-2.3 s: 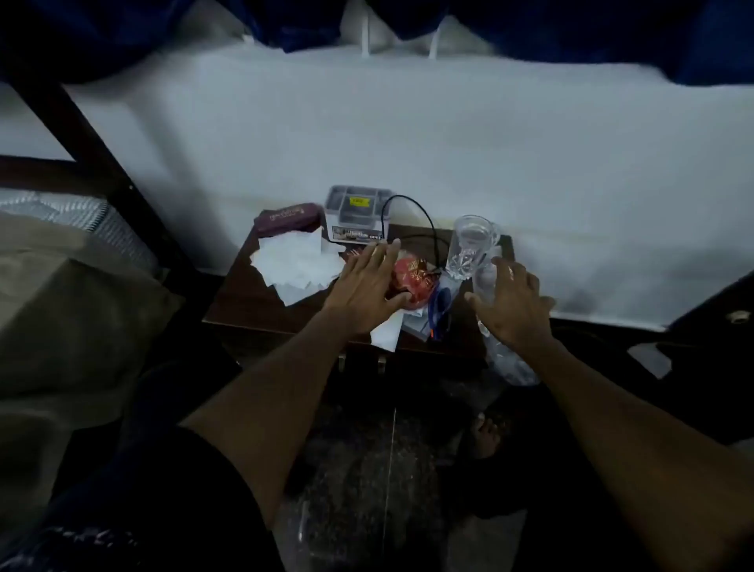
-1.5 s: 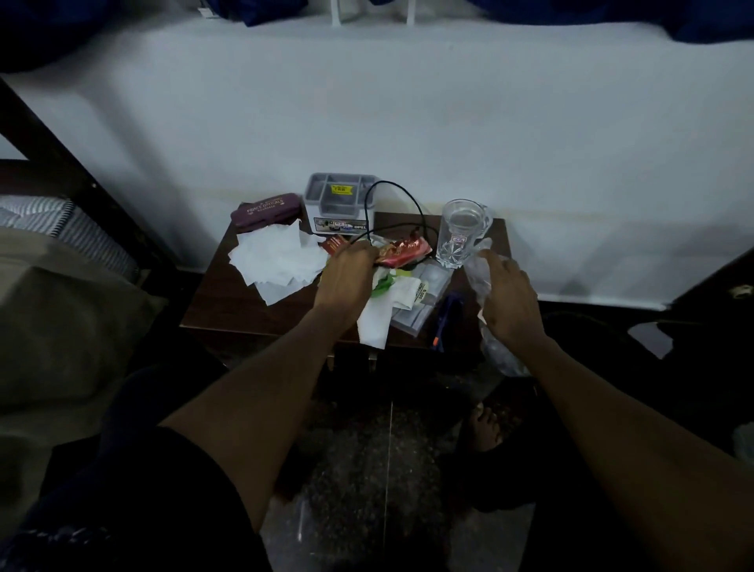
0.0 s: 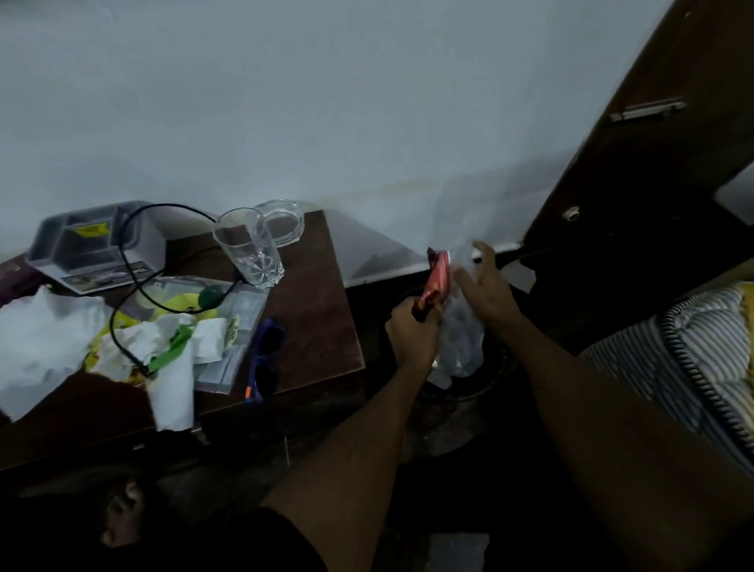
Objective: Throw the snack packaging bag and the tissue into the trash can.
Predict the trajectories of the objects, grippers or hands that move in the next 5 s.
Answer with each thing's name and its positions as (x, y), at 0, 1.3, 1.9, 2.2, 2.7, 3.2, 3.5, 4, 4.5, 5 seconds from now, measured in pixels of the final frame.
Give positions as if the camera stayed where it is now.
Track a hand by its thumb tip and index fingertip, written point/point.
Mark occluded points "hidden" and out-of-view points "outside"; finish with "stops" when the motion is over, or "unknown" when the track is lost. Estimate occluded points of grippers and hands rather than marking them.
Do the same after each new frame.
red snack wrapper: (435, 283) (423, 349) stops
crumpled clear plastic bag: (459, 330) hidden hidden hidden hidden (440, 375) stops
crumpled white tissue: (171, 377) (171, 377) (167, 360) (157, 291) (208, 269) (413, 280) (451, 335) stops
yellow and green snack packet: (132, 351) (132, 351) (132, 351) (132, 351) (132, 351) (132, 351) (129, 356) (133, 352) (127, 353) outside
clear packaging bag with yellow label: (210, 328) (210, 328) (210, 328) (210, 328) (210, 328) (210, 328) (210, 328) (210, 328) (210, 328) (110, 362)
left hand: (433, 308)/(432, 318) (122, 358)/(119, 324) (88, 338)/(83, 336) (35, 286)/(25, 291) (156, 268)/(149, 284) (248, 268)/(260, 270) (98, 349)/(97, 334) (114, 378)/(96, 356) (89, 376)/(88, 368) outside
right hand: (455, 267)/(473, 246) (155, 388)/(181, 332) (168, 349)/(181, 340) (166, 280)/(161, 281) (203, 274)/(206, 250) (409, 278)/(408, 270) (448, 332)/(457, 307) (240, 311)/(227, 302) (166, 356)/(147, 334) (152, 373)/(126, 332)

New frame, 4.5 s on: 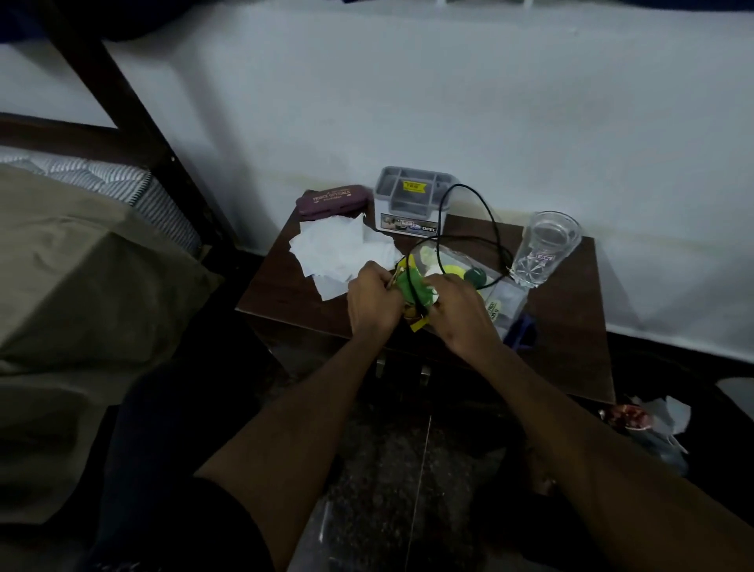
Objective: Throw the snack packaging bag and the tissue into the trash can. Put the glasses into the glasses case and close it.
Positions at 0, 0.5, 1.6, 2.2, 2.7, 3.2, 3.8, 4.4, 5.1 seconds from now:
yellow and green snack packet: (411, 289) (364, 252) (521, 101) outside hidden hidden hidden hidden hidden
clear packaging bag with yellow label: (469, 285) (409, 292) (500, 249) outside (715, 402) (653, 392) (599, 325) stops
blue sunglasses: (521, 333) (521, 333) (521, 333) (521, 333) (521, 333) (521, 333) (521, 333) (498, 341) (459, 296)
maroon glasses case: (332, 202) (332, 202) (332, 202) (332, 202) (332, 202) (332, 202) (332, 202) (332, 202) (320, 189)
left hand: (388, 294)/(390, 287) (338, 247)/(343, 231) (460, 134)/(467, 106) outside unknown
right hand: (435, 305)/(426, 281) (436, 314)/(428, 274) (490, 115)/(549, 27) outside unknown

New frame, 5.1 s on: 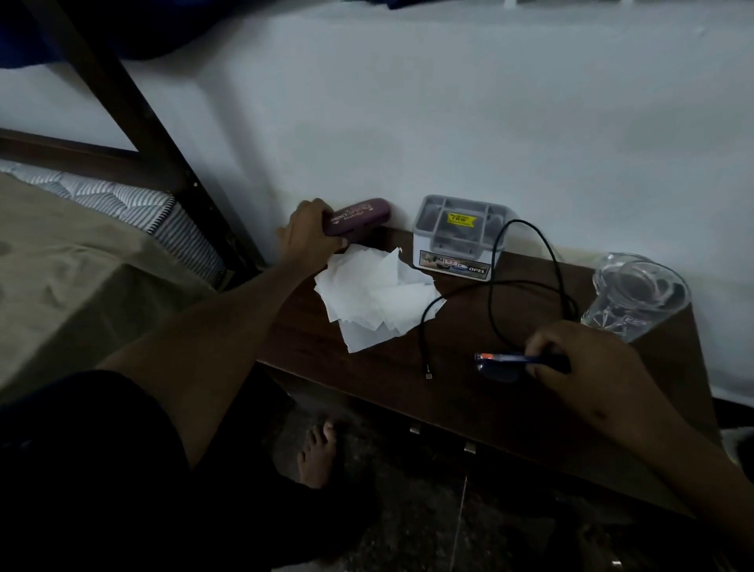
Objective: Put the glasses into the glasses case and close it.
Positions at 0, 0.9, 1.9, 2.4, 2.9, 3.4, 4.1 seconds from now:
blue sunglasses: (518, 364) (559, 324) (548, 341) (488, 335) (517, 303) (556, 307) (472, 304)
maroon glasses case: (351, 219) (462, 322) (456, 313) (479, 318) (466, 311) (489, 296) (478, 281)
left hand: (344, 245)/(330, 220) (437, 314)/(446, 305) (415, 276)/(431, 285) (446, 280)/(464, 294) (438, 270)/(452, 280) (450, 272)/(465, 270) (441, 249)/(454, 253)
right hand: (535, 373)/(533, 367) (575, 332)/(562, 296) (539, 357)/(526, 315) (488, 355)/(489, 326) (513, 319)/(517, 263) (549, 293)/(534, 278) (518, 290)/(509, 273)

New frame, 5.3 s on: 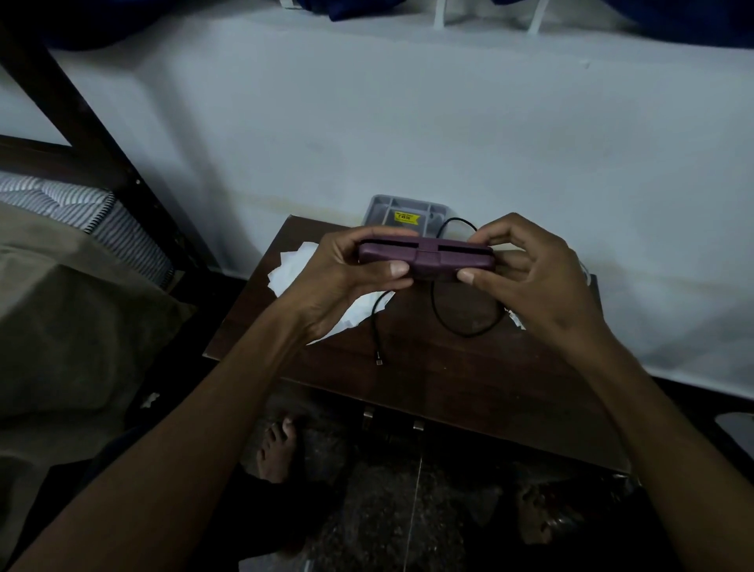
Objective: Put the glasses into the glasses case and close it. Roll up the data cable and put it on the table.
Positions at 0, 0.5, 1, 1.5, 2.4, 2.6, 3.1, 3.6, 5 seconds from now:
maroon glasses case: (425, 257) (420, 270) (349, 238) (323, 225) (326, 218) stops
stack of white tissues: (309, 283) (309, 283) (309, 283) (309, 283) (303, 285) (307, 286) (325, 322) (345, 337) (325, 335)
black data cable: (454, 295) (454, 295) (454, 295) (454, 295) (454, 295) (454, 295) (454, 295) (454, 295) (467, 285)
left hand: (401, 273)/(406, 241) (404, 281)/(409, 250) (329, 241)/(337, 227) (314, 215)/(318, 217) (291, 265)/(277, 261) (304, 277)/(284, 267) (318, 317)/(302, 304) (332, 330)/(312, 313) (443, 314)/(436, 309)
right hand: (461, 276)/(475, 248) (436, 293)/(436, 253) (353, 249)/(354, 229) (341, 220)/(334, 204) (383, 294)/(369, 279) (357, 313)/(353, 283) (377, 336)/(375, 317) (390, 328)/(414, 333) (483, 348)/(474, 346)

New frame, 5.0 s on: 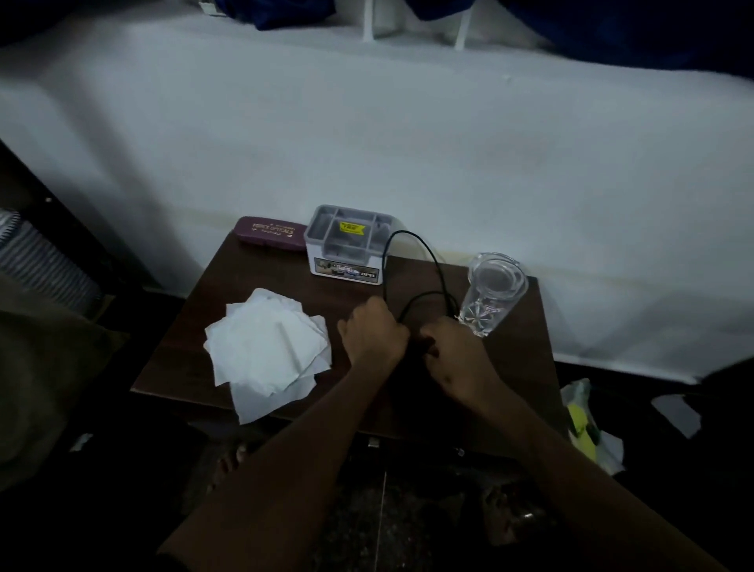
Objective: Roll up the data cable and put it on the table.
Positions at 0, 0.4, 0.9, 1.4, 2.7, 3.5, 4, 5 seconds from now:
black data cable: (415, 295) (405, 319) (386, 321) (389, 319) (364, 217) (393, 257) (385, 233) (356, 236)
left hand: (393, 326)/(387, 321) (387, 337)/(373, 333) (351, 348)/(344, 359) (364, 340)/(367, 354) (302, 132)/(333, 149) (372, 277)/(371, 290) (291, 204)/(300, 227) (316, 172)/(331, 193)
right hand: (433, 357)/(425, 356) (416, 402)/(389, 390) (475, 331)/(518, 313) (462, 312)/(498, 308) (425, 319)/(408, 331) (481, 116)/(445, 169) (557, 205)/(471, 242) (393, 420)/(379, 420)

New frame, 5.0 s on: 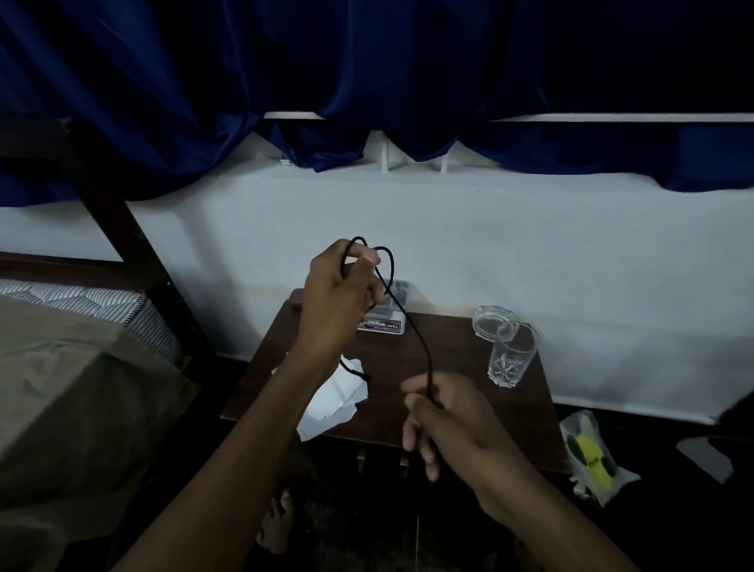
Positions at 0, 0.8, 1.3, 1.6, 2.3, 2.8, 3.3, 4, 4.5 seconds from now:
black data cable: (383, 295) (408, 326) (403, 311) (410, 316) (378, 271) (396, 305) (391, 332) (427, 376) (438, 327)
left hand: (365, 257)/(373, 266) (406, 280)/(419, 314) (391, 284)/(394, 297) (412, 299)/(413, 301) (346, 243)/(372, 258) (374, 279)/(389, 305) (387, 300)/(393, 323) (409, 360)/(406, 353) (427, 328)/(421, 335)
right hand: (413, 395)/(405, 396) (451, 286)/(446, 312) (434, 297)/(419, 307) (419, 280)/(419, 295) (447, 332)/(419, 339) (443, 262)/(417, 265) (420, 281)/(394, 285) (443, 352)/(427, 342) (437, 310)/(428, 303)

